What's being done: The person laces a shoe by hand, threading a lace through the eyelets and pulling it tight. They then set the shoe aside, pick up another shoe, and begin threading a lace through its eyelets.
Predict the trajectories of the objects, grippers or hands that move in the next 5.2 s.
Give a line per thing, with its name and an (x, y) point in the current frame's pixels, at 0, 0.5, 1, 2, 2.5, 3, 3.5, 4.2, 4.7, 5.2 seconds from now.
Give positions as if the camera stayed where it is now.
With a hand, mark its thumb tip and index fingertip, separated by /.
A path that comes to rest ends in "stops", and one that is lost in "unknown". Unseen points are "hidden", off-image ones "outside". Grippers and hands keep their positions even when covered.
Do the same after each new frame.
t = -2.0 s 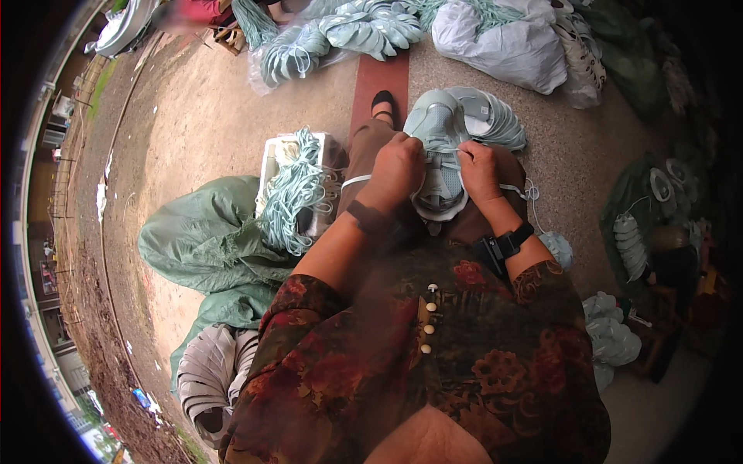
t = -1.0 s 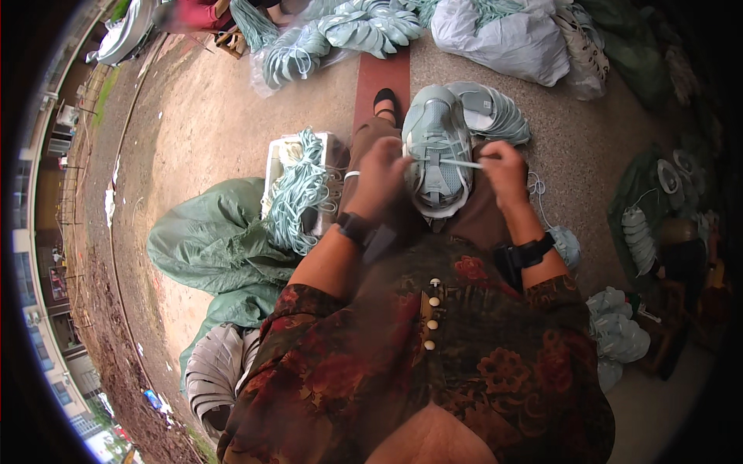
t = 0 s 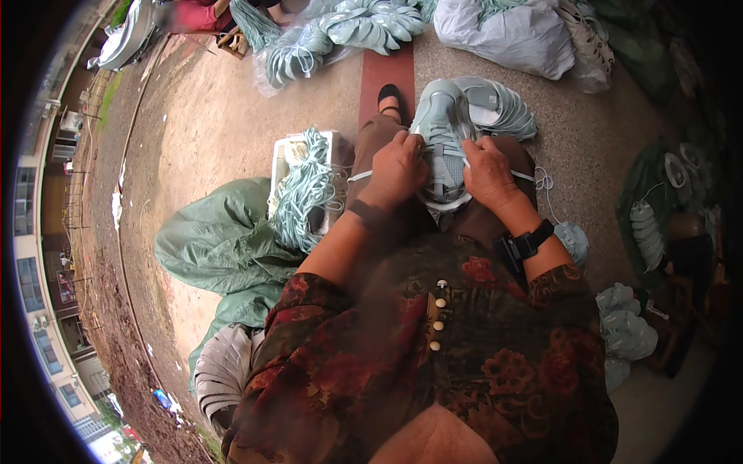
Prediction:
light blue sneaker upper: (443, 144) (443, 145) (442, 144) (441, 144) (441, 144) (441, 144) (441, 144) (440, 140) (441, 130) (438, 125)
light blue shoelace: (445, 148) (443, 150) (443, 149) (441, 149) (442, 146) (441, 147) (438, 143) (439, 141) (441, 140) (436, 134)
left hand: (421, 158)/(420, 141) (426, 147)/(422, 138) (416, 142)/(420, 139) (302, 213)/(301, 216) (314, 246)/(311, 250) (404, 164)/(400, 165) (414, 151)/(408, 159) (416, 147)/(415, 153) (425, 148)/(418, 151) (419, 158)/(415, 155)
right hand: (471, 166)/(466, 145) (461, 163)/(465, 148) (461, 158)/(465, 150) (576, 216)/(575, 216) (566, 251)/(564, 254) (472, 161)/(482, 167) (462, 150)/(468, 152) (461, 161)/(468, 159) (440, 163)/(444, 164) (430, 162)/(436, 156)

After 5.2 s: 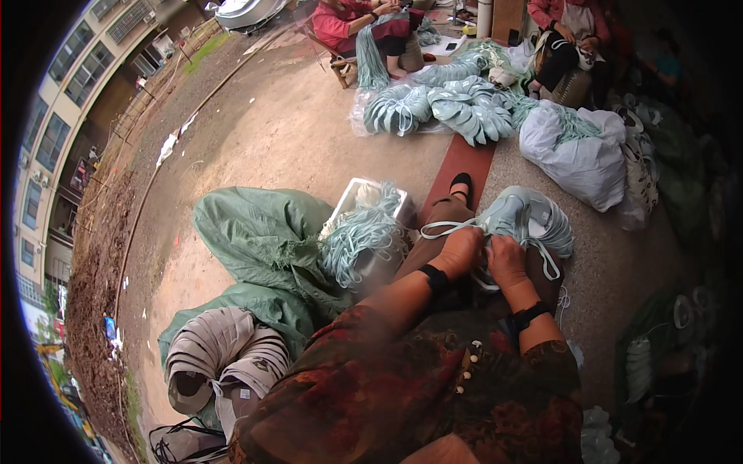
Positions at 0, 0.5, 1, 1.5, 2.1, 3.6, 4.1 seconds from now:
light blue sneaker upper: (502, 223) (503, 220) (508, 233) (505, 228) (506, 233) (501, 239) (501, 239)
light blue shoelace: (500, 229) (502, 226) (515, 248) (519, 242) (514, 252) (498, 248) (499, 249)
left hand: (481, 243)/(479, 239) (479, 239)/(479, 238) (503, 248)/(500, 246) (509, 257)/(508, 254) (494, 254)/(494, 252) (391, 246)/(393, 236) (430, 245)/(434, 242)
right hand: (487, 249)/(494, 246) (485, 242)/(485, 242) (511, 295)/(517, 303) (517, 277)/(520, 279) (547, 276)/(544, 275) (549, 292)/(549, 290) (588, 322)/(588, 319)

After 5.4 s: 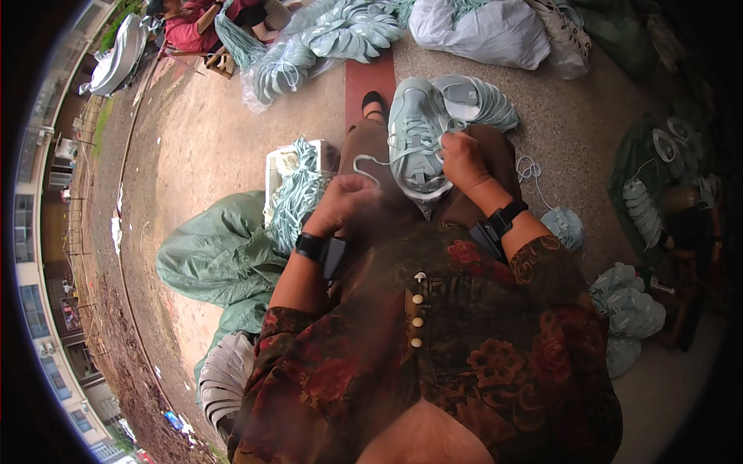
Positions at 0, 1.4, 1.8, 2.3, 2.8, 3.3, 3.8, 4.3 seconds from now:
left hand: (378, 193)/(374, 198) (421, 180)/(415, 179) (335, 152)/(341, 158) (391, 155)/(391, 152) (393, 150)/(393, 147) (402, 152)/(394, 155) (404, 160)/(401, 159) (398, 163)/(385, 146)
right hand: (444, 148)/(450, 152) (452, 161)/(454, 159) (419, 161)/(417, 159) (412, 171)/(404, 170) (411, 172)/(403, 164) (412, 170)/(402, 161) (413, 157)/(412, 159) (432, 203)/(434, 199)

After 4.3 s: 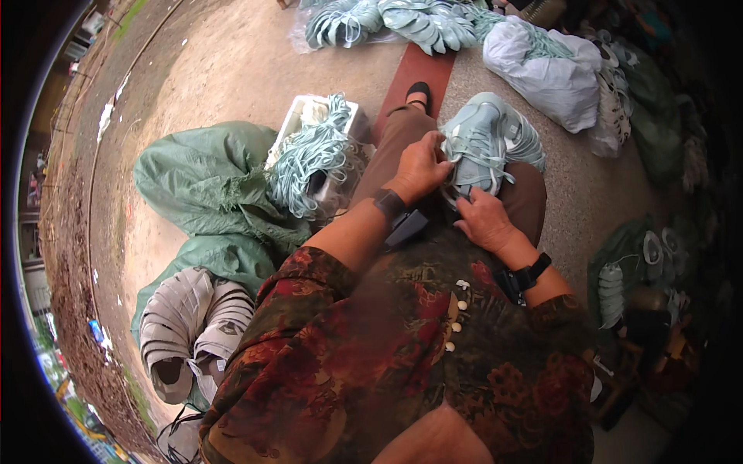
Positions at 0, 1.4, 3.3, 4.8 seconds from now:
light blue sneaker upper: (476, 145) (537, 141) (564, 274) hidden
translucent plastic jug: hidden (440, 190) (472, 166) (475, 148)
left hand: (448, 164)/(442, 142) (410, 132)/(412, 133) (469, 161)/(467, 143) (482, 168)/(488, 155)
right hand: (462, 214)/(467, 212) (553, 187)/(558, 164) (528, 292)/(535, 288) (517, 142)/(540, 142)

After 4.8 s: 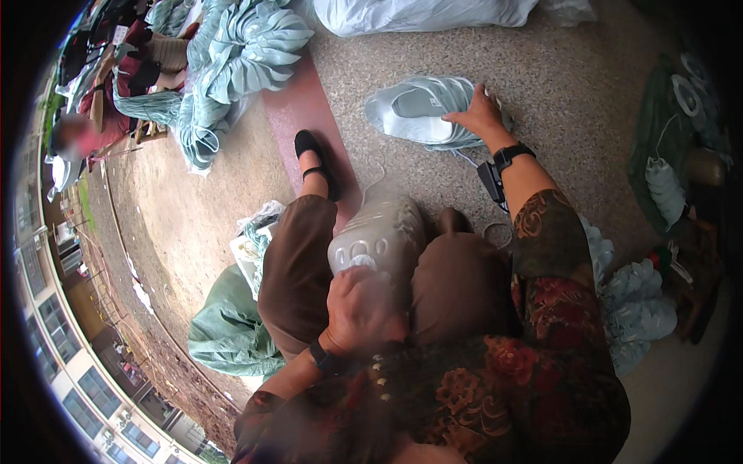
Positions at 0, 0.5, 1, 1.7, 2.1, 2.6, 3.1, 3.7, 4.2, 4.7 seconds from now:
light blue sneaker upper: (432, 111) (435, 117) (467, 96) (324, 314) (344, 300) (362, 279) (358, 284) (377, 278) stops
light blue shoelace: hidden hidden hidden hidden hidden hidden hidden hidden (280, 271) (280, 353)
left hand: (384, 302)/(381, 281) (382, 303)/(378, 282) (380, 302)/(379, 280) (348, 413)/(307, 404) (384, 357)/(383, 352) (358, 321)/(341, 312) (344, 321)/(325, 306) (287, 301)/(286, 295) (294, 269)/(291, 269) (313, 375)/(312, 368)
right hand: (447, 120)/(479, 87) (464, 118)/(476, 95) (492, 145)/(492, 132) (340, 369)/(330, 342) (398, 350)/(399, 344) (391, 305)/(393, 268) (403, 313)/(375, 291) (491, 279)/(486, 247) (491, 283)/(487, 247) (359, 372)/(329, 353)

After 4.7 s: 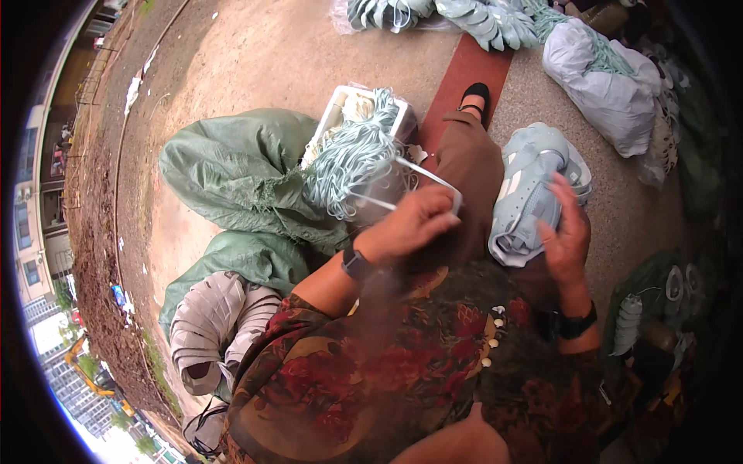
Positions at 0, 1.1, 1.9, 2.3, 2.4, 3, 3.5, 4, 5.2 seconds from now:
light blue shoelace: (432, 176) (455, 228) (451, 202) (448, 196) (450, 196) (528, 172) (528, 172) (533, 178) (542, 182)
left hand: (453, 222)/(450, 216) (375, 206)/(370, 196) (530, 207)/(531, 202) (527, 204)/(528, 199) (528, 204)/(529, 200) (525, 170)/(523, 169) (523, 164)/(520, 165) (528, 173)/(525, 171) (534, 179)/(531, 174)
right hand: (545, 228)/(553, 190) (538, 254)/(539, 255) (538, 186)/(548, 180) (535, 183)/(548, 179) (536, 180)/(548, 178) (533, 173)/(540, 174) (533, 174)/(543, 175) (536, 185)/(549, 182) (540, 188)/(549, 183)

